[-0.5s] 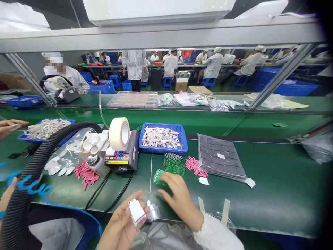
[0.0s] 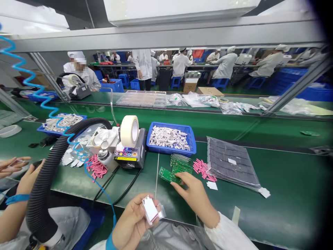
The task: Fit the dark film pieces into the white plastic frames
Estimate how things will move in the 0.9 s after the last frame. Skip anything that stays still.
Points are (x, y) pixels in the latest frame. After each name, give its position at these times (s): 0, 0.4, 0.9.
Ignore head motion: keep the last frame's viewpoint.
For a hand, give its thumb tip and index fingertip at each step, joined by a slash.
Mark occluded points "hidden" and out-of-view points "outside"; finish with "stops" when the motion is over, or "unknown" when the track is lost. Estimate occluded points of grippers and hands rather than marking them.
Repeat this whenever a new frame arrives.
green circuit board: (169, 176) (143, 200) (140, 202)
left hand: (146, 205)/(150, 196) (146, 211)/(147, 192) (146, 215)/(147, 195)
right hand: (172, 184)/(173, 177) (150, 220)/(145, 198) (145, 224)/(143, 202)

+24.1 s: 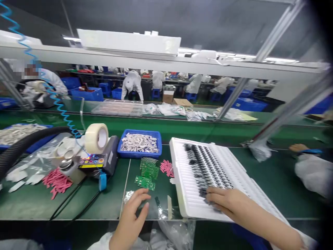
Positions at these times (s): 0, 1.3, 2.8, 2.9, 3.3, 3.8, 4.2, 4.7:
stack of dark film pieces: (209, 198) (151, 215) hidden (155, 222) (154, 224) (154, 224) (160, 214) (160, 220)
small bunch of dark film pieces: hidden hidden (207, 194) (207, 194) (208, 195) (207, 193) (208, 210) hidden
left hand: (149, 201)/(153, 197) (152, 204)/(158, 209) unknown
right hand: (214, 197)/(209, 203) (150, 223)/(141, 199) (211, 195)/(205, 190) (212, 197)/(205, 191) (209, 195)/(208, 193) (208, 193)/(204, 193) (201, 207)/(197, 207) (165, 231)/(153, 211)

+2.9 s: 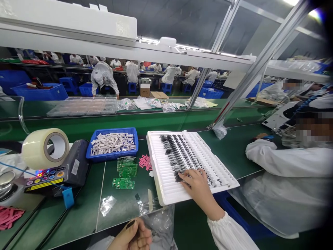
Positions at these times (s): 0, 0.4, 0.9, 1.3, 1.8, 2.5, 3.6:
stack of dark film pieces: (131, 224) (129, 226) (129, 226) (135, 213) (132, 221) (141, 227) (128, 221)
small bunch of dark film pieces: (180, 178) (181, 178) (180, 177) (177, 196) hidden hidden hidden
left hand: (138, 220)/(140, 227) (137, 221)/(141, 230) (137, 219)/(142, 227) (142, 207)/(152, 211) (139, 220)/(146, 225) (145, 227)/(153, 218) (135, 214)/(141, 217)
right hand: (184, 180)/(179, 176) (182, 178)/(181, 177) (181, 177)/(178, 178) (171, 195)/(168, 196) (138, 231)/(125, 215) outside/(136, 214) (178, 172)/(175, 171)

